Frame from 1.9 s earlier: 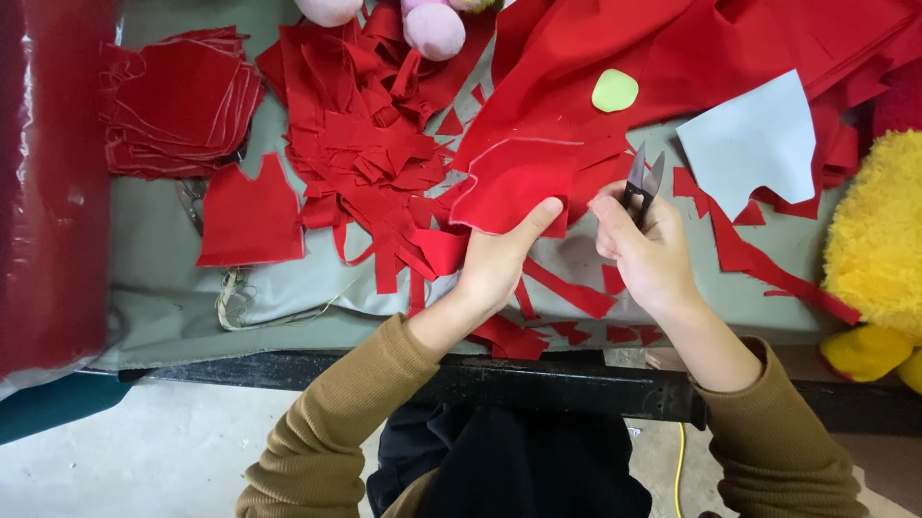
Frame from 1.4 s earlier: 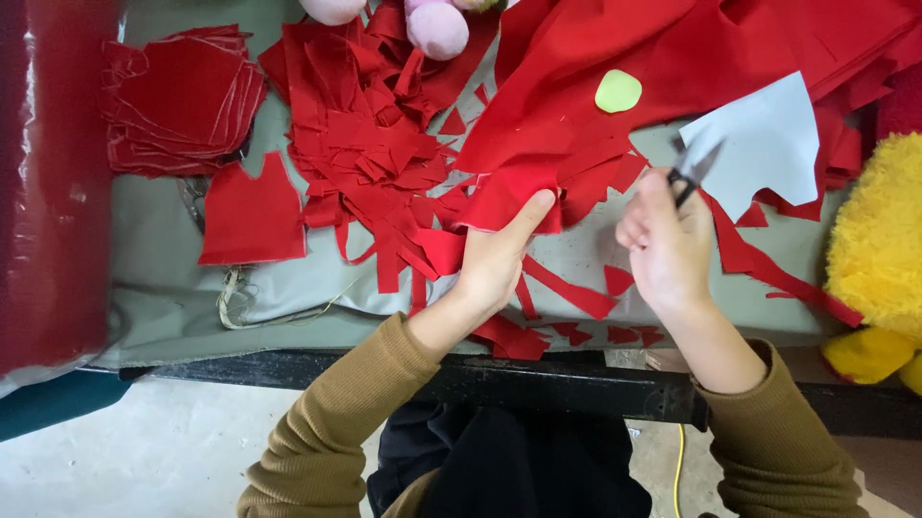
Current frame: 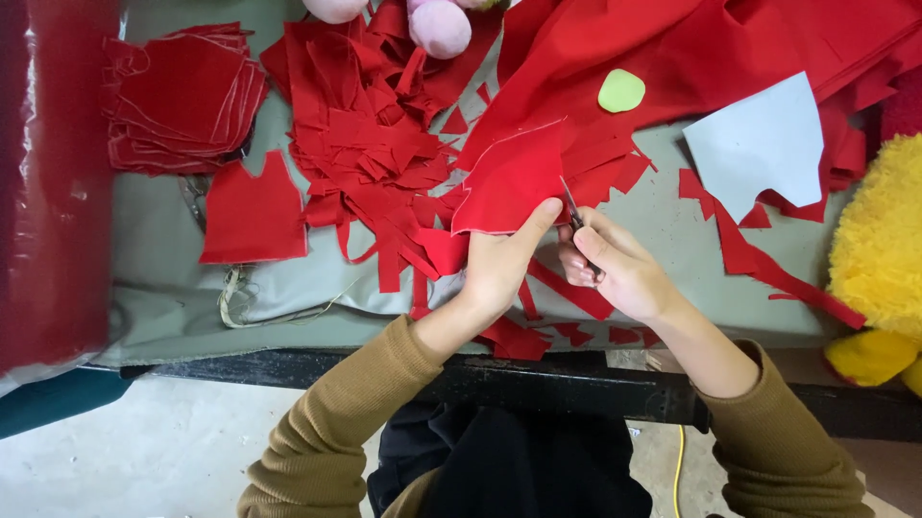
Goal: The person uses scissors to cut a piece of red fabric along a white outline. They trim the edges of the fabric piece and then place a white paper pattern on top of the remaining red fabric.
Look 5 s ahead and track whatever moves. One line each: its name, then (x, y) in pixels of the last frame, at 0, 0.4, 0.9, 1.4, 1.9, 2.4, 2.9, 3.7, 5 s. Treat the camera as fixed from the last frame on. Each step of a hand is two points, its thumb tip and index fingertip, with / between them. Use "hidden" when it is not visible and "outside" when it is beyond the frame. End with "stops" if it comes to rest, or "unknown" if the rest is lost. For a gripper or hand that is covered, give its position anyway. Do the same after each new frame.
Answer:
black thread snips: (575, 217) (575, 215) (574, 214) (599, 196) (669, 174) (635, 212) (611, 199) (583, 219) (583, 217)
red fabric piece with white outline: (514, 180) (514, 180) (512, 178) (519, 172) (557, 193) (576, 233) (569, 240) (545, 262) (549, 265)
left hand: (554, 200)/(526, 165) (554, 203)/(529, 166) (551, 201)/(525, 164) (558, 209)/(532, 170) (585, 237)/(580, 209) (556, 231)/(576, 178) (574, 224)/(579, 223) (563, 205)/(563, 217) (571, 208)/(568, 222)
right hand: (578, 234)/(557, 237) (580, 228)/(561, 234) (579, 228)/(556, 232) (604, 209)/(577, 211) (629, 189)/(625, 194) (604, 229)/(605, 214) (616, 213)/(587, 216) (587, 230)/(565, 243) (579, 220)/(552, 241)

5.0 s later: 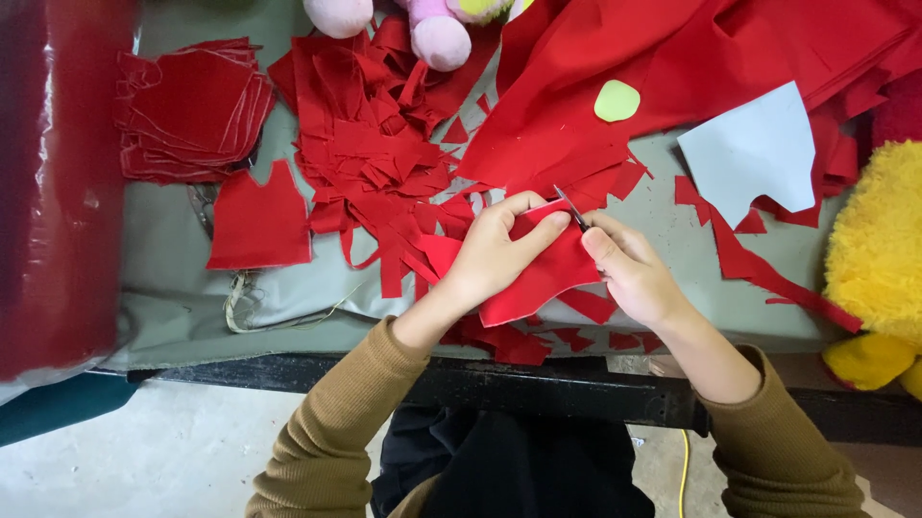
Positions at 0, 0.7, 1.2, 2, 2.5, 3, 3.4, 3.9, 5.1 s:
black thread snips: (581, 222) (605, 205) (605, 217) (666, 175) (567, 231) (572, 230) stops
red fabric piece with white outline: (547, 268) (547, 251) (539, 246) (550, 160) (505, 149) (511, 155) (520, 156) stops
left hand: (568, 213)/(566, 226) (556, 201)/(559, 208) (513, 169)/(520, 165) (532, 188)/(523, 186) (535, 181)/(512, 145) (541, 197)/(521, 159) (550, 208)/(532, 164) stops
right hand: (577, 225)/(550, 245) (599, 218)/(583, 218) (576, 236)/(584, 236) (670, 181)/(632, 172) (573, 242)/(545, 250) (575, 241)/(552, 247) (580, 239)/(562, 245) (581, 236)/(560, 244) (582, 235)/(567, 255)

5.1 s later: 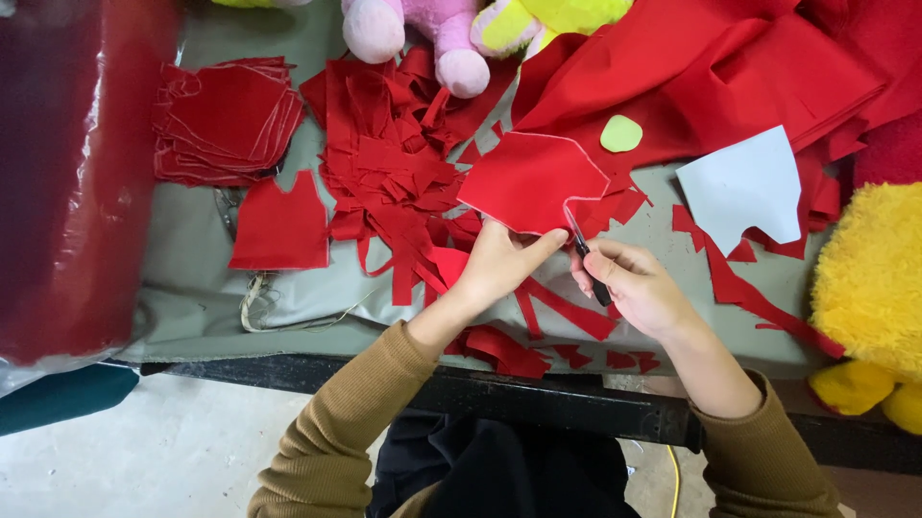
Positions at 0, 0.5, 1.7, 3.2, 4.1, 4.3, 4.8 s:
red fabric piece with white outline: (532, 183) (530, 182) (531, 185) (534, 190) (535, 195) (536, 195) (532, 220)
left hand: (560, 233)/(545, 189) (561, 232)/(546, 190) (561, 225)/(540, 183) (565, 227)/(546, 191) (569, 231)/(548, 195) (572, 232)/(550, 197) (538, 222)/(536, 195)

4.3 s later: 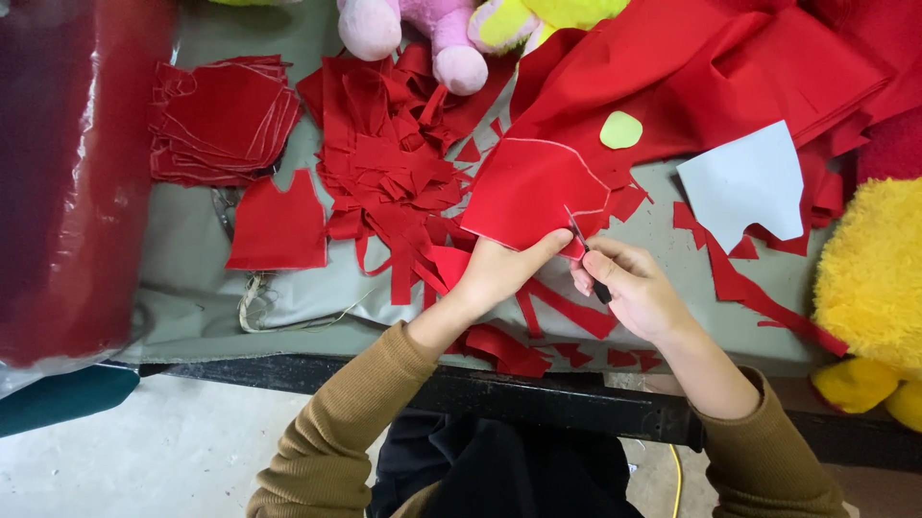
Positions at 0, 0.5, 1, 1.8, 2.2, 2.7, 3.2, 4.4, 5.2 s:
red fabric piece with white outline: (534, 193) (530, 218) (537, 214) (538, 217) (542, 217) (544, 216) (549, 219) (552, 223) (556, 229)
left hand: (571, 230)/(549, 195) (536, 220)/(534, 192) (558, 234)/(524, 173) (572, 230)/(531, 182) (572, 233)/(537, 188) (586, 230)/(542, 187) (586, 235)/(541, 188) (581, 238)/(554, 202) (584, 240)/(564, 212)
right hand: (586, 254)/(572, 269) (588, 258)/(582, 269) (587, 257)/(591, 280) (593, 251)/(590, 270) (596, 253)/(594, 270) (598, 251)/(585, 269) (596, 254)/(591, 273) (601, 252)/(600, 271) (604, 249)/(594, 271)

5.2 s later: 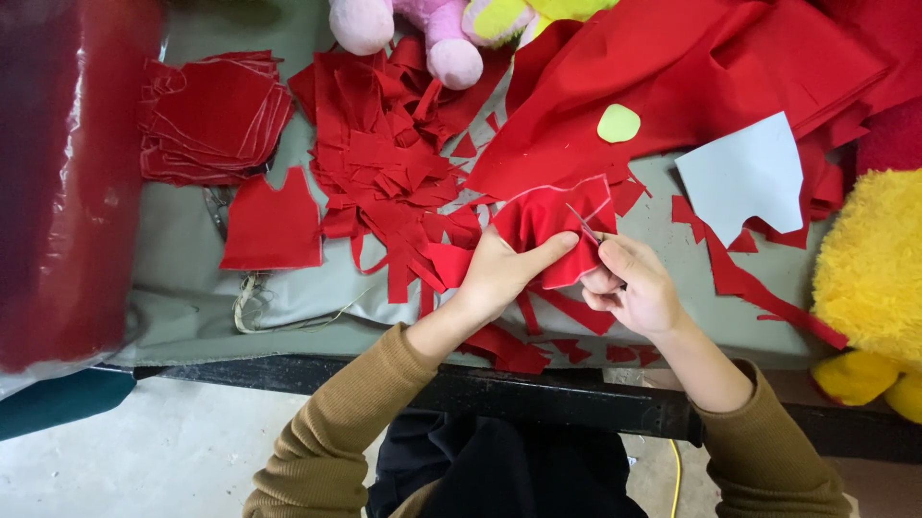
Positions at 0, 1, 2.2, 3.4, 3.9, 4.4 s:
red fabric piece with white outline: (555, 226) (559, 227) (555, 267) (571, 271) (574, 270) (565, 267)
left hand: (583, 237)/(563, 208) (561, 238)/(560, 223) (567, 235)/(568, 225) (579, 236)/(579, 240) (585, 232)/(586, 232) (568, 222)/(563, 222)

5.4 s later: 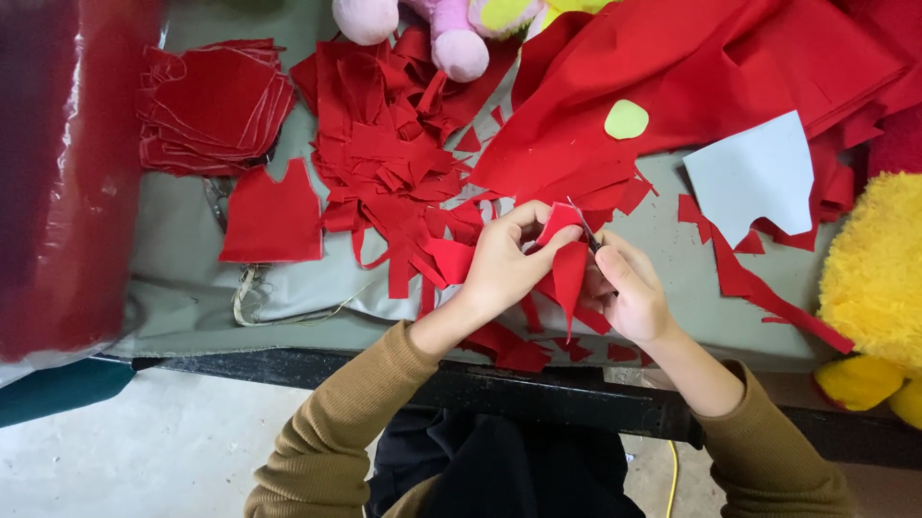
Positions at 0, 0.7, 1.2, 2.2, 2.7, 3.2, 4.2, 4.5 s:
black thread snips: (592, 240) (594, 241) (589, 242) (592, 244) (594, 241) (633, 210) (586, 242) (584, 241)
red fabric piece with white outline: (568, 263) (569, 270) (563, 270) (570, 274) (573, 274) (562, 263) (537, 284) (537, 284)
left hand: (579, 227)/(564, 232) (575, 227)/(569, 235) (577, 229)/(571, 235) (581, 232)/(573, 238) (578, 232)/(572, 239) (560, 210)/(567, 213) (566, 229)/(576, 229) (566, 233)/(574, 232)
right hand: (599, 248)/(588, 274) (600, 246)/(579, 263) (595, 252)/(581, 269) (601, 252)/(586, 271) (601, 248)/(587, 267) (633, 220)/(614, 199) (597, 248)/(581, 260) (595, 246)/(577, 260)

